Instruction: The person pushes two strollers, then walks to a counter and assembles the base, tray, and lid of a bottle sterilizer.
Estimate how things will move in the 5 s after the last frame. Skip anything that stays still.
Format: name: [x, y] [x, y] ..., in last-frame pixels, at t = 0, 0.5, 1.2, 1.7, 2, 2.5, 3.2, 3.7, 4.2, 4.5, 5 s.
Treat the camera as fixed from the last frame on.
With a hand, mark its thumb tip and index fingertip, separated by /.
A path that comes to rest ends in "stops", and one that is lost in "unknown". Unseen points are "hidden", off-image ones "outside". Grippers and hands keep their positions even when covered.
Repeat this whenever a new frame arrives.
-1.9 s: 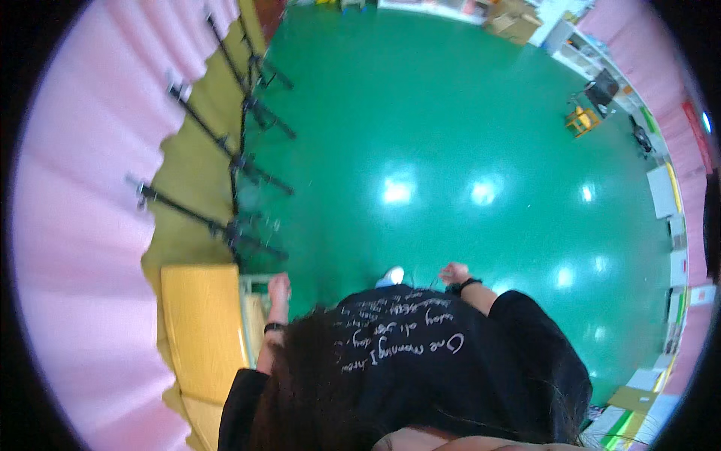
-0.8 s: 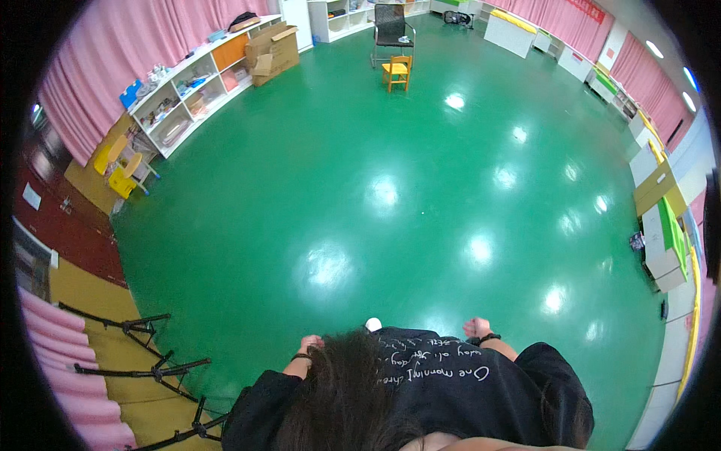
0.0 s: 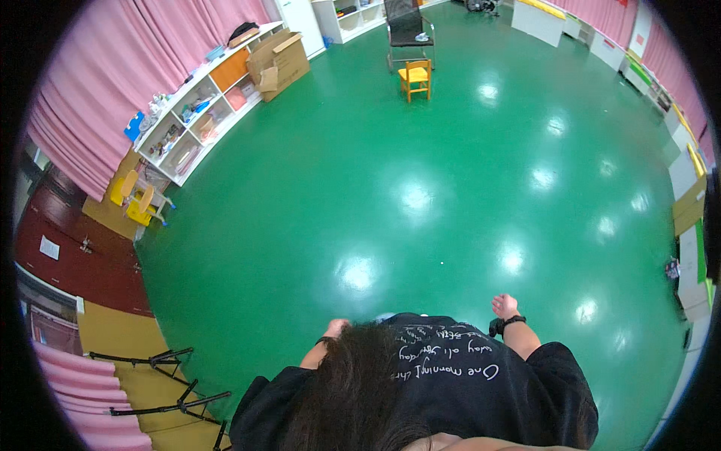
left hand: [346, 321]/[347, 321] [354, 268]/[355, 270] [396, 169]/[395, 171] [417, 132]/[419, 136] [412, 122]/[414, 125] [429, 84]/[429, 86] [441, 65]/[442, 68] [442, 45]/[441, 48] [455, 35]/[456, 38] [460, 30]/[460, 33] [460, 23]/[460, 25]
right hand: [503, 294]/[499, 294] [497, 238]/[494, 240] [525, 196]/[522, 198] [504, 134]/[502, 138] [510, 125]/[508, 129] [504, 99]/[503, 103] [498, 61]/[497, 64] [506, 56]/[505, 58] [512, 49]/[511, 51] [505, 38]/[504, 40] [509, 28]/[509, 30]

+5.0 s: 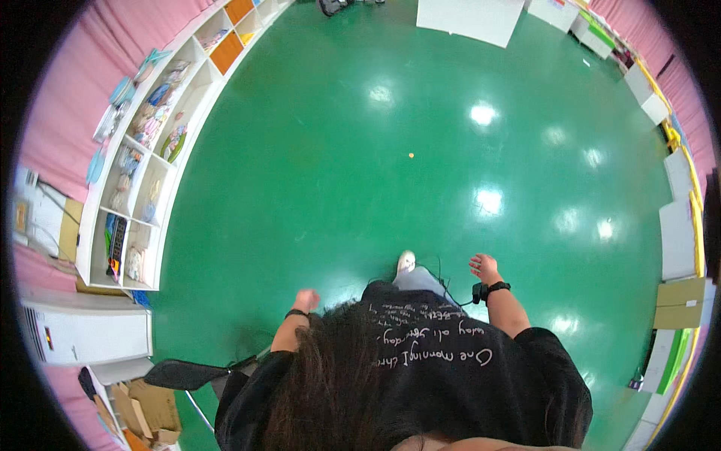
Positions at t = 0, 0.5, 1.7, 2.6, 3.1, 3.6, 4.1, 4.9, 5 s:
gray stroller with beige seat: [338, 5] [338, 5] [338, 5] [338, 5] [338, 5] [338, 5] [338, 5] outside outside
left hand: [315, 288]/[317, 291] [334, 185]/[338, 190] [337, 73]/[338, 75] [335, 19]/[335, 21] [342, 8]/[343, 10] [333, 0]/[333, 2] outside [326, 8]/[328, 9] [325, 8]/[328, 9]
right hand: [478, 254]/[476, 254] [479, 170]/[477, 173] [441, 61]/[440, 64] [418, 14]/[417, 18] outside outside outside outside outside

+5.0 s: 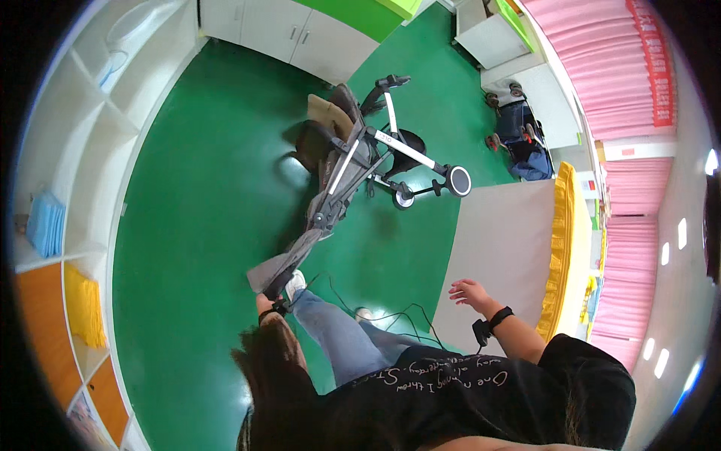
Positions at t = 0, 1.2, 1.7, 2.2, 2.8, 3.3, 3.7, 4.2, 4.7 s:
gray stroller with beige seat: [346, 171] [354, 171] [373, 183] [381, 181] [393, 171] [380, 162] [389, 149] [432, 156] [432, 156]
left hand: [264, 291]/[270, 288] [258, 291]/[261, 288] [318, 323]/[303, 325] [310, 307]/[305, 299] [338, 253]/[346, 247] [347, 290]/[349, 291] [360, 277]/[373, 273] [445, 246]/[416, 257] [459, 208]/[434, 210]
right hand: [456, 284]/[451, 284] [444, 296]/[437, 296] [361, 273]/[350, 260] [335, 311]/[311, 304] [378, 253]/[374, 240] [478, 201]/[481, 188] [510, 195]/[517, 181] [538, 201]/[547, 192] [515, 228]/[525, 221]

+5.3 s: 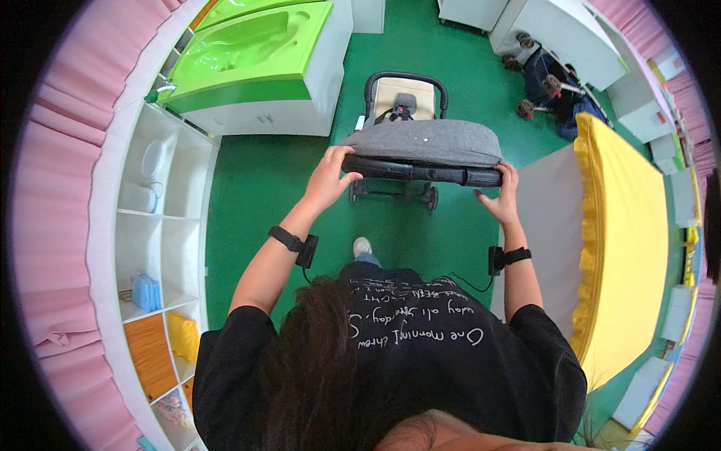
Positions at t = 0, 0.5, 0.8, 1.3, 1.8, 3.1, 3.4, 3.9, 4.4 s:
gray stroller with beige seat: [411, 138] [410, 57] [422, 22] outside outside outside stops
left hand: [360, 175]/[351, 151] [370, 88]/[361, 73] [373, 49]/[366, 38] [381, 9]/[377, 1] outside outside outside stops
right hand: [480, 190]/[498, 167] [467, 99]/[480, 90] [459, 62]/[472, 55] [453, 21]/[464, 16] outside outside outside outside outside

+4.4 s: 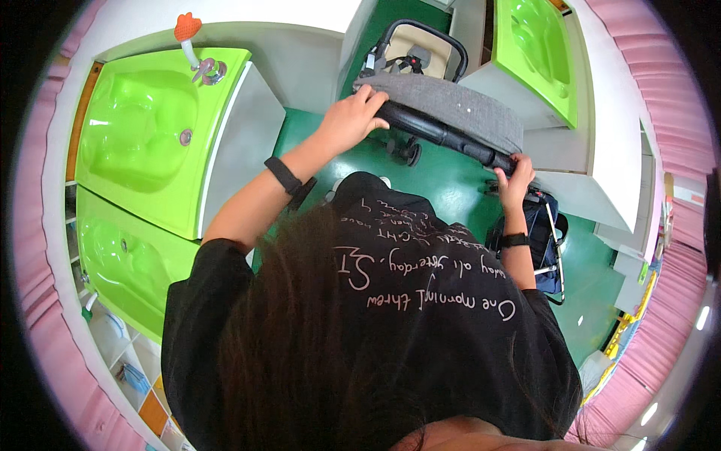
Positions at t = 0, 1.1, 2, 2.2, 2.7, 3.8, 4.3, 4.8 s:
gray stroller with beige seat: [426, 101] [441, 47] [452, 33] [449, 35] [450, 37] [474, 59] stops
left hand: [386, 125]/[382, 100] [405, 41]/[400, 23] [396, 15]/outside [399, 22]/[394, 6] [408, 26]/[400, 10] [521, 155]/[524, 158] [518, 247]/[516, 247] [505, 276]/[503, 275]
right hand: [492, 168]/[514, 156] [499, 84]/[516, 80] [497, 61]/[513, 56] [499, 65]/[514, 60] [502, 69]/[518, 63] [512, 269]/[508, 270] [464, 333]/[459, 332] [466, 360]/[463, 359]

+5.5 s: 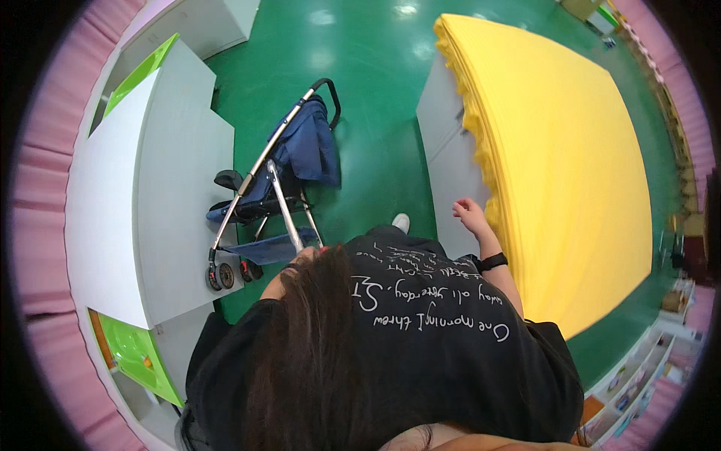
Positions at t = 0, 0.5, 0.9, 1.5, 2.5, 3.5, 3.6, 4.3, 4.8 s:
navy blue stroller: [276, 180] [276, 180] [276, 180] [276, 191] [270, 164] [270, 148] [277, 143] [292, 147] [298, 148]
left hand: [318, 257]/[319, 257] [332, 182]/[334, 187] [322, 108]/[322, 110] [325, 103]/[322, 104] [308, 76]/[299, 85] [290, 68]/[277, 71] [302, 66]/[288, 69] [334, 62]/[320, 68] [359, 70]/[351, 81]
right hand: [455, 203]/[455, 203] [411, 119]/[413, 119] [429, 112]/[433, 115] [409, 79]/[413, 82] [351, 57]/[356, 59] [298, 45]/[300, 47] [298, 43]/[300, 45] [263, 46]/[266, 52] [263, 40]/[268, 42]

